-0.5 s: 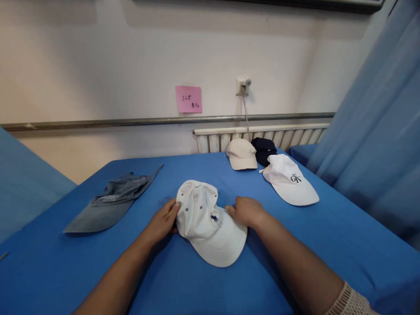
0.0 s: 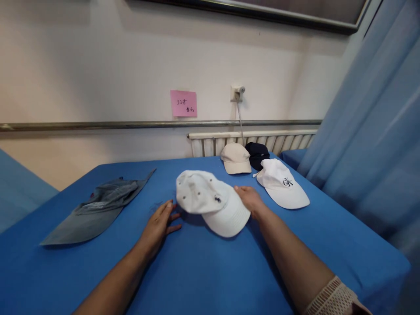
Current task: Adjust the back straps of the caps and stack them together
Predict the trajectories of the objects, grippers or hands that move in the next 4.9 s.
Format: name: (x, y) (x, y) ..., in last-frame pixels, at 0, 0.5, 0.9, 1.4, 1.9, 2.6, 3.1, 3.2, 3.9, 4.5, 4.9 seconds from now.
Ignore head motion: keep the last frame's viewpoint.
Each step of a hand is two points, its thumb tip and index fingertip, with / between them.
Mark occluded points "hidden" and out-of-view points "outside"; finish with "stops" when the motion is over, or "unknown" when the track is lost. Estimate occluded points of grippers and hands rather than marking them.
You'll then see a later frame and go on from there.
white cap with navy pony logo: (211, 201) (231, 190) (245, 181) (250, 185) stops
grey cap with white lettering: (98, 207) (98, 207) (98, 207) (98, 207) (98, 207) (96, 207) (110, 204) (129, 199) (158, 208) (185, 216) (186, 217)
left hand: (171, 202)/(176, 200) (193, 212)/(193, 207) (222, 212)/(222, 200) (232, 198)/(234, 188) (215, 208)/(215, 197) (126, 207)/(126, 206) (134, 201)/(139, 199) (147, 200)/(151, 200) unknown

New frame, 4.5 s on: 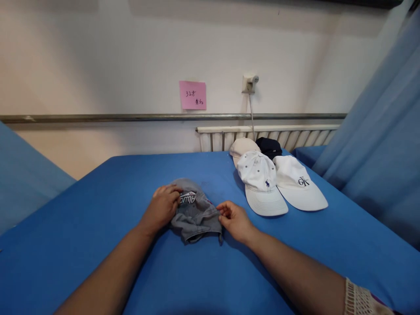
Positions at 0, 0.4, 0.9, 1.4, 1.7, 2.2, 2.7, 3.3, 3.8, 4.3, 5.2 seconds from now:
grey cap with white lettering: (194, 212) (196, 213) (204, 211) (207, 200) (206, 197) (204, 193) stops
left hand: (179, 200)/(183, 202) (183, 197)/(176, 191) (184, 193)/(179, 202) (191, 200)/(191, 186) (197, 219)/(203, 220) (204, 223)/(209, 213) (204, 221)/(202, 225) (205, 217)/(204, 221) (209, 222)/(211, 225) (212, 226)/(211, 228) (208, 220)/(208, 221)
right hand: (219, 218)/(216, 210) (224, 220)/(217, 211) (230, 203)/(228, 195) (230, 205)/(225, 200) (228, 219)/(217, 223) (226, 215)/(216, 211) (219, 229)/(210, 223) (217, 212)/(220, 213) (212, 223)/(214, 219) (214, 221)/(215, 221) (216, 233)/(211, 233)

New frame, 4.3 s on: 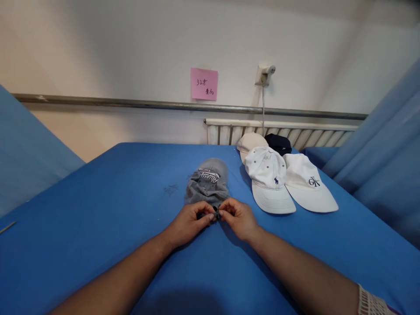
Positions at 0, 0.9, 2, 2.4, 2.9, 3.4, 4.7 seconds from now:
left hand: (216, 217)/(216, 219) (213, 210)/(213, 212) (214, 217)/(213, 218) (213, 214)/(211, 216) (214, 213)/(214, 216) (211, 210)/(210, 212) (211, 212)/(213, 211)
right hand: (219, 213)/(219, 212) (219, 224)/(214, 224) (217, 220)/(213, 217) (218, 217)/(210, 211) (218, 215)/(212, 211) (218, 217)/(212, 209) (219, 218)/(218, 217)

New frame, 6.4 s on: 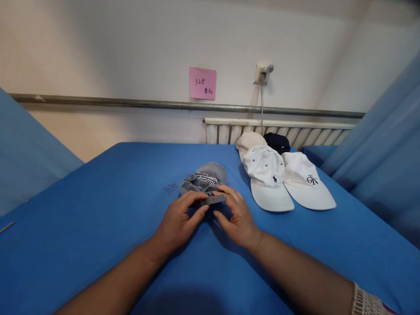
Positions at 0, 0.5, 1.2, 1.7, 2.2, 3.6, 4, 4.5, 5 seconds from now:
grey cap with white lettering: (205, 186) (208, 190) (209, 189) (209, 190) (208, 190) (209, 190) (209, 191) stops
left hand: (207, 207)/(210, 199) (211, 211)/(212, 205) (208, 210)/(212, 207) (211, 211)/(211, 211) (208, 207)/(211, 210) (213, 214)/(212, 212) (212, 216)/(212, 218) (211, 218)/(214, 209) (208, 218)/(211, 215)
right hand: (217, 210)/(212, 196) (212, 215)/(207, 213) (216, 209)/(214, 212) (213, 216)/(210, 217) (211, 214)/(208, 213) (205, 228)/(205, 221) (208, 227)/(211, 220) (215, 216)/(218, 207) (215, 221)/(216, 212)

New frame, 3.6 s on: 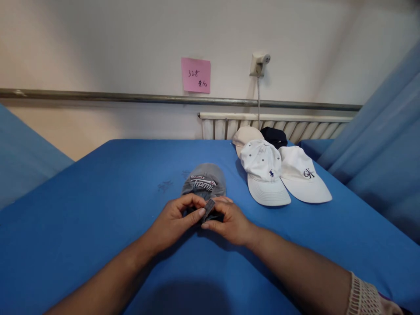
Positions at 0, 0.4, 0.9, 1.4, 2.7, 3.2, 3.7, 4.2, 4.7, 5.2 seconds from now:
left hand: (207, 211)/(207, 210) (207, 214)/(207, 216) (206, 216)/(209, 206) (203, 216)/(207, 213) (204, 212)/(209, 200) (206, 213)/(204, 221) (205, 220)/(197, 224) (204, 224)/(197, 229) (204, 226)/(196, 231) (209, 217)/(199, 227)
right hand: (200, 226)/(201, 218) (203, 225)/(206, 218) (211, 213)/(214, 205) (209, 219)/(212, 210) (209, 217)/(212, 210) (206, 221)/(210, 213) (205, 226)/(207, 217) (204, 230)/(206, 220) (201, 233)/(204, 223) (203, 228)/(206, 219)

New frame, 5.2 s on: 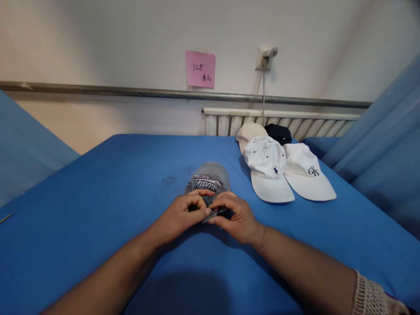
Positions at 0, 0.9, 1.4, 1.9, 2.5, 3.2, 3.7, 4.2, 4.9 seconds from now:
grey cap with white lettering: (208, 187) (210, 186) (209, 196) (207, 194) (208, 187) stops
left hand: (213, 211)/(204, 220) (213, 208)/(205, 208) (212, 206)/(207, 206) (214, 244)/(224, 243) (209, 210)/(212, 212) (204, 209)/(210, 202) (210, 209)/(212, 205) (208, 206)/(209, 205) (211, 213)/(211, 208)
right hand: (207, 221)/(210, 213) (211, 216)/(213, 204) (217, 207)/(215, 205) (220, 203)/(218, 206) (217, 213)/(210, 206) (211, 213)/(211, 208) (212, 210)/(212, 205) (213, 210)/(212, 205) (214, 213)/(209, 210)

